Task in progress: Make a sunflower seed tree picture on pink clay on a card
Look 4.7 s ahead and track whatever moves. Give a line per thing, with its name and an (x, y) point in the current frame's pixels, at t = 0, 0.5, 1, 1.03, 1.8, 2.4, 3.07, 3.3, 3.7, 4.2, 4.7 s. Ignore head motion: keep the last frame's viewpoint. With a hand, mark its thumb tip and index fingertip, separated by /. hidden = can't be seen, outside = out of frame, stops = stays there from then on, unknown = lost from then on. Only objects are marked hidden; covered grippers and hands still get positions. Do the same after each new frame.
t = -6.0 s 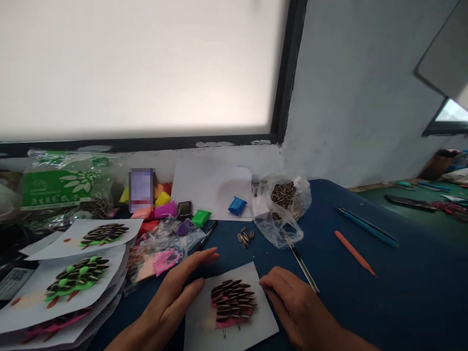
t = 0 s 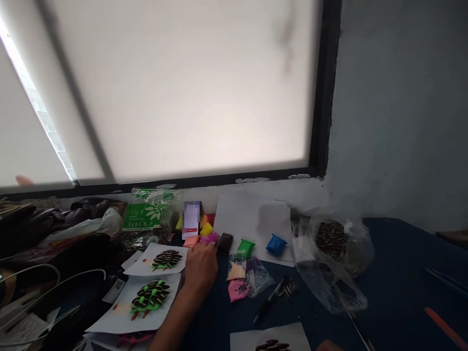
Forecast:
small clear bag of black clay: hidden (232, 268) (232, 288) (234, 287) (247, 314) (245, 304) (250, 305) (246, 297) (243, 307) (248, 295) (250, 297)
left hand: (221, 250)/(218, 241) (223, 250)/(222, 248) (229, 279)/(224, 284) (229, 279)/(224, 285) (252, 312)/(246, 310) (243, 300)/(239, 292) (248, 313)/(242, 319) (239, 287)/(235, 274) (242, 294)/(240, 287) (251, 293)/(249, 284) (254, 300)/(250, 287)

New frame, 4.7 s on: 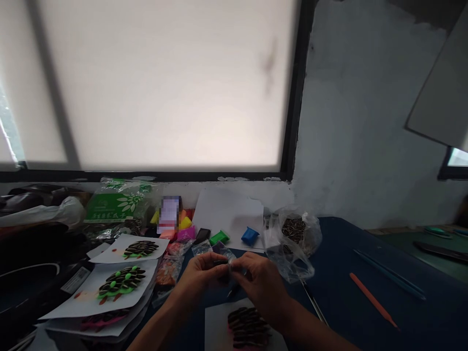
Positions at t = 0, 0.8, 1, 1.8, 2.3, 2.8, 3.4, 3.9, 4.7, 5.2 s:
small clear bag of black clay: (227, 269) (229, 269) (229, 270) (221, 263) (217, 263) (217, 270) (220, 274) (220, 270) (221, 275) (225, 280)
left hand: (232, 264)/(227, 262) (233, 264)/(229, 260) (234, 264)/(228, 260) (222, 255)/(221, 255) (225, 250)/(224, 255) (232, 254)/(225, 269) (234, 262)/(231, 271) (232, 259)/(224, 265) (240, 260)/(232, 277) (245, 263)/(234, 277)
right hand: (233, 270)/(227, 272) (233, 264)/(228, 270) (232, 266)/(228, 273) (236, 259)/(234, 263) (227, 261)/(226, 266) (229, 261)/(219, 263) (231, 266)/(232, 269) (239, 262)/(235, 267) (234, 263)/(228, 270) (236, 271)/(237, 277)

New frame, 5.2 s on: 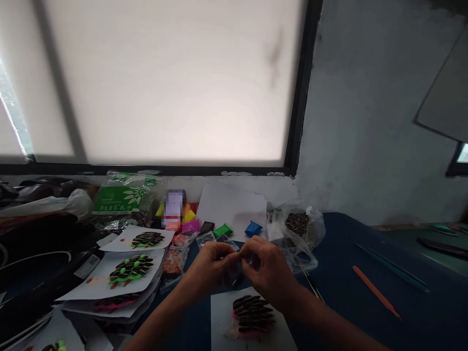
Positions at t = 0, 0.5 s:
left hand: (250, 252)/(240, 267) (241, 249)/(239, 245)
right hand: (241, 261)/(242, 267) (246, 252)/(245, 256)

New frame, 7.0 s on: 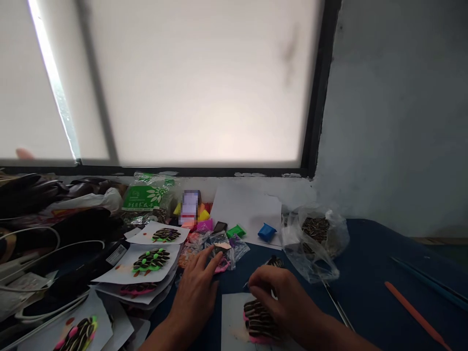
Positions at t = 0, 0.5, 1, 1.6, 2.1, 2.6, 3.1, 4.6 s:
small clear bag of black clay: (221, 253) (217, 258) (215, 264) (219, 264) (218, 262) (224, 259) (220, 266) (239, 251)
left hand: (212, 278)/(222, 252) (208, 271)/(218, 253) (213, 262)/(217, 271) (217, 267)/(216, 273) (216, 262)/(215, 274) (227, 265)/(224, 276) (225, 261)/(213, 267) (224, 280)/(227, 266)
right hand: (252, 285)/(249, 296) (229, 264)/(221, 267) (220, 266)/(214, 271) (226, 264)/(221, 269) (222, 268)/(218, 276) (227, 266)/(221, 256) (222, 266)/(227, 262) (243, 237)/(246, 246)

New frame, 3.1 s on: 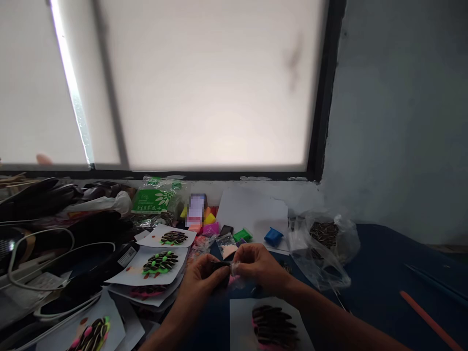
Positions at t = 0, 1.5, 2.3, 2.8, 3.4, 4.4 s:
small clear bag of black clay: (229, 270) (246, 255) (244, 254) (246, 253) (248, 252) hidden
small clear bag of orange clay: (196, 254) (196, 254) (196, 254) (196, 254) (194, 267) (236, 283)
left hand: (233, 265)/(221, 272) (232, 285)/(235, 271) (215, 289)/(225, 291) (215, 289)/(226, 288) (219, 283)/(227, 281) (237, 266)/(231, 272)
right hand: (230, 270)/(235, 267) (250, 242)/(254, 251) (249, 252)/(254, 252) (226, 259)/(226, 259) (200, 262)/(202, 254) (244, 257)/(250, 279)

